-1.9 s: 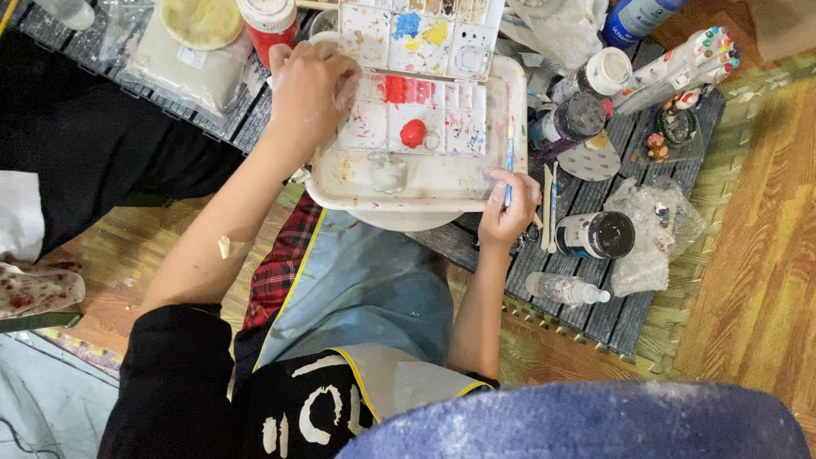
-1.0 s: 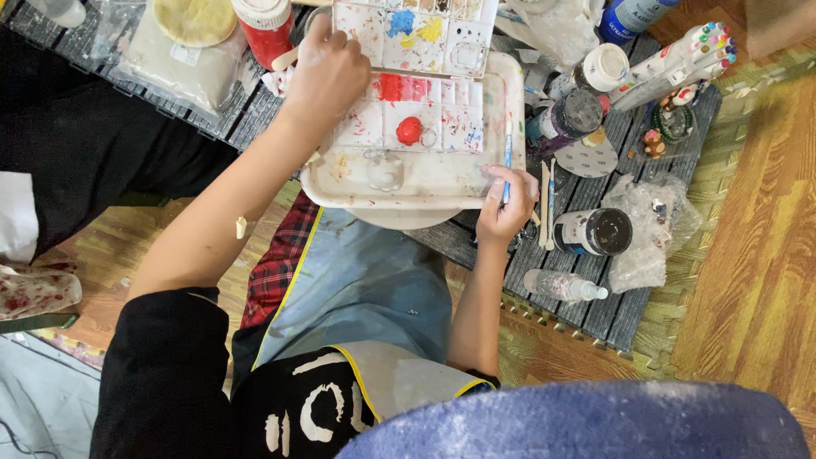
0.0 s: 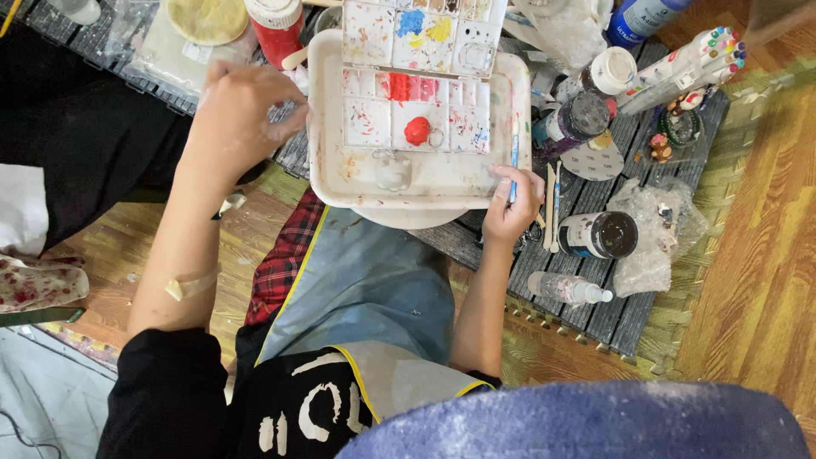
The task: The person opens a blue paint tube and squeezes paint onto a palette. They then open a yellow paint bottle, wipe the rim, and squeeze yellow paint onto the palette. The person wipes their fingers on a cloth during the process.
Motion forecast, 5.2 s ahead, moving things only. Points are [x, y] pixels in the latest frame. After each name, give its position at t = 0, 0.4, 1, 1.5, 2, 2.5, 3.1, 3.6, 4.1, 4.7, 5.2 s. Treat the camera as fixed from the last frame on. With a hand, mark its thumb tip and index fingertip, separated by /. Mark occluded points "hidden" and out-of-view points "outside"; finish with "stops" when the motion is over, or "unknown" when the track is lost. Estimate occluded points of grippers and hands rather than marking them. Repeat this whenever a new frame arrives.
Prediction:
left hand: [307, 111]/[291, 106] [300, 78]/[306, 87] [369, 82]/[367, 81] [368, 72]/[357, 74] [365, 77]/[362, 72] [358, 80]/[358, 76] [367, 73]/[361, 62] [360, 80]/[358, 75] [371, 65]/[370, 61] [375, 66]/[367, 60] [302, 56]/[283, 14]

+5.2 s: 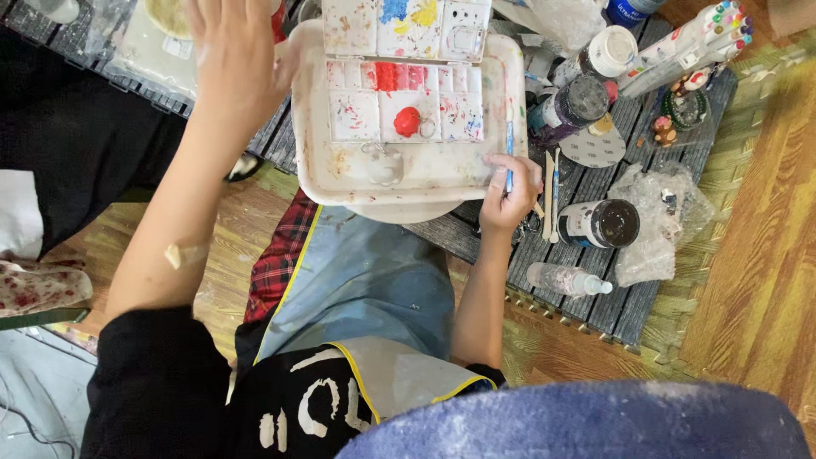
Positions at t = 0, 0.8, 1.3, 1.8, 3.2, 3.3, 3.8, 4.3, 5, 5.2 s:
blue-handled paintbrush: [510, 145] [510, 148] [507, 146] [507, 146] [508, 148] [508, 149] [508, 147] [503, 86] [424, 1] [421, 1]
left hand: [287, 43]/outside [321, 12]/outside unknown
right hand: [499, 166]/[491, 159] [501, 167]/[493, 161] [498, 166]/[491, 159] [498, 166]/[491, 159] [498, 169]/[489, 162] [498, 170]/[488, 162] [498, 166]/[491, 159] [472, 87]/[484, 69] [403, 8]/outside [400, 7]/outside

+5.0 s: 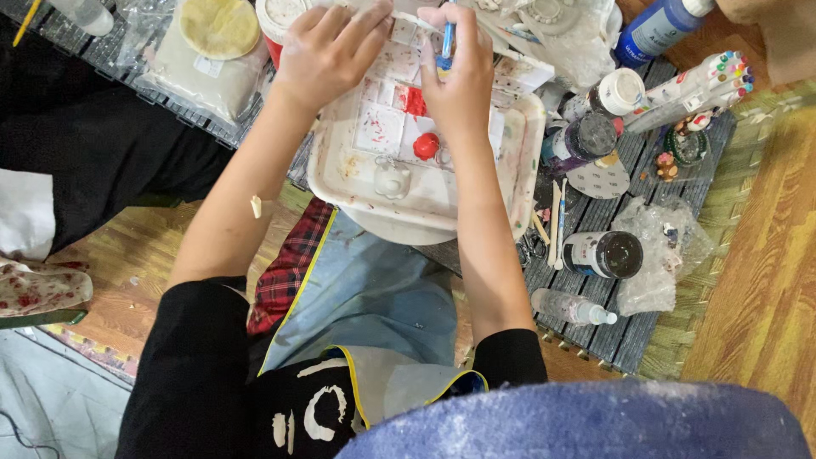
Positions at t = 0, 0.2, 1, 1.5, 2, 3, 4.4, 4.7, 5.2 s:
white folding paint palette: [433, 87] [433, 87] [435, 90] [435, 91] [433, 92] [403, 97] [393, 83] [393, 83] [400, 84]
white plastic tray: [427, 145] [427, 145] [427, 145] [427, 145] [427, 145] [426, 138] [430, 129] stops
blue-handled paintbrush: [447, 38] [444, 38] [438, 35] [436, 35] [514, 58] [501, 96] [481, 70] stops
left hand: [368, 38]/[377, 26] [366, 34]/[370, 20] [362, 49]/[358, 36] [358, 51]/[353, 43] [352, 99]/[331, 83] [316, 78]/[301, 33] [324, 135]/[301, 91] [321, 133]/[298, 92] [320, 126]/[299, 84]
right hand: [427, 43]/[439, 18] [423, 42]/[438, 13] [423, 32]/[430, 17] [424, 32]/[430, 19] [488, 69]/[493, 45] [507, 137]/[494, 117] [320, 107]/[313, 94] [317, 114]/[316, 107] [325, 115]/[322, 103]

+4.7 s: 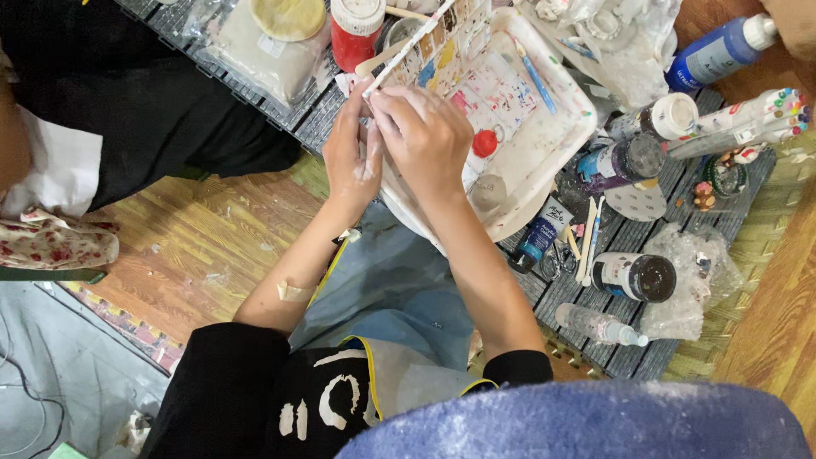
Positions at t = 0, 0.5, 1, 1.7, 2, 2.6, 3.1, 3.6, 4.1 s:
left hand: [375, 127]/[361, 84] [375, 120]/[362, 76] [381, 121]/[369, 78] [379, 120]/[368, 77] [378, 120]/[368, 76] [381, 122]/[371, 78] [378, 122]/[371, 91] [383, 126]/[386, 110] [386, 130]/[389, 114]
right hand: [378, 107]/[380, 101] [384, 110]/[384, 98] [386, 104]/[392, 102] [398, 106]/[388, 94] [392, 104]/[390, 92] [393, 103]/[400, 102] [397, 109]/[395, 98] [387, 112]/[387, 103] [387, 108]/[390, 102]

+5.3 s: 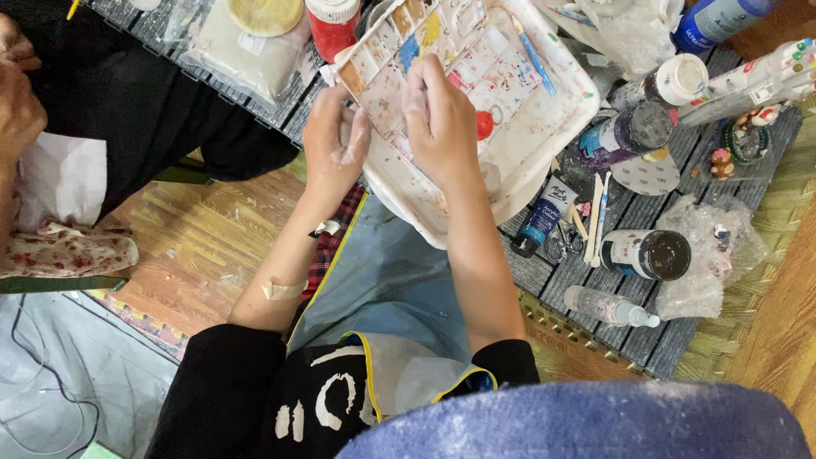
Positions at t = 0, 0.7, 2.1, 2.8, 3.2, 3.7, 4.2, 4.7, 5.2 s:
blue and white paint tube: [544, 214] [544, 214] [544, 214] [544, 214] [544, 214] [544, 214] [578, 235] [515, 214] [489, 246]
black tube cap: [524, 245] [524, 245] [524, 245] [524, 245] [524, 245] [524, 245] [546, 266] [461, 243] [427, 251]
left hand: [365, 114]/[351, 85] [384, 133]/[378, 132] [408, 231]/[409, 225] [448, 353]/[493, 277] [476, 316]/[542, 262] [389, 205]/[396, 210] [345, 207]/[355, 218] [465, 268]/[460, 227] [433, 246]/[429, 261]
right hand: [413, 89]/[415, 91] [426, 179]/[427, 173] [480, 268]/[474, 260] [541, 273]/[491, 237] [438, 349]/[426, 267] [529, 231]/[565, 212] [568, 248]/[593, 224] [513, 227]/[510, 202] [490, 254]/[488, 226]

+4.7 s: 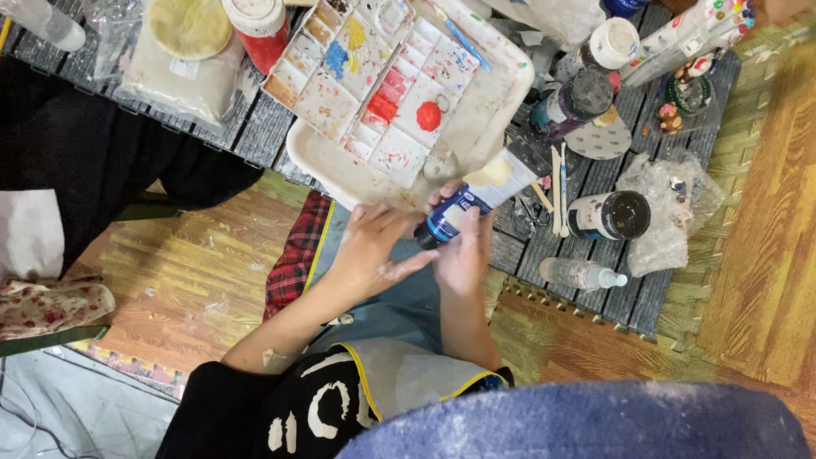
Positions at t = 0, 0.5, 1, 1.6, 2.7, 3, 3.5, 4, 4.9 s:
blue and white paint tube: [474, 198] [453, 233] [457, 203] [438, 182] [384, 103] [372, 110] [362, 110] [350, 112] [345, 103]
black tube cap: [427, 235] [396, 249] [395, 225] [380, 201] [344, 197] [345, 196] [312, 171] [302, 93] [301, 92]
left hand: [434, 259]/[422, 220] [400, 243]/[400, 258] [408, 242]/[406, 223] [366, 209]/[373, 205] [354, 208]/[345, 180] [354, 209]/[348, 181] [317, 183]/[313, 154] [345, 107]/[324, 81] [347, 93]/[335, 73]
right hand: [473, 211]/[468, 186] [454, 241]/[449, 214] [445, 209]/[446, 187] [431, 181]/[437, 162] [367, 125]/[386, 97] [360, 132]/[380, 104] [354, 125]/[371, 99] [346, 131]/[364, 96] [361, 82]/[369, 79]

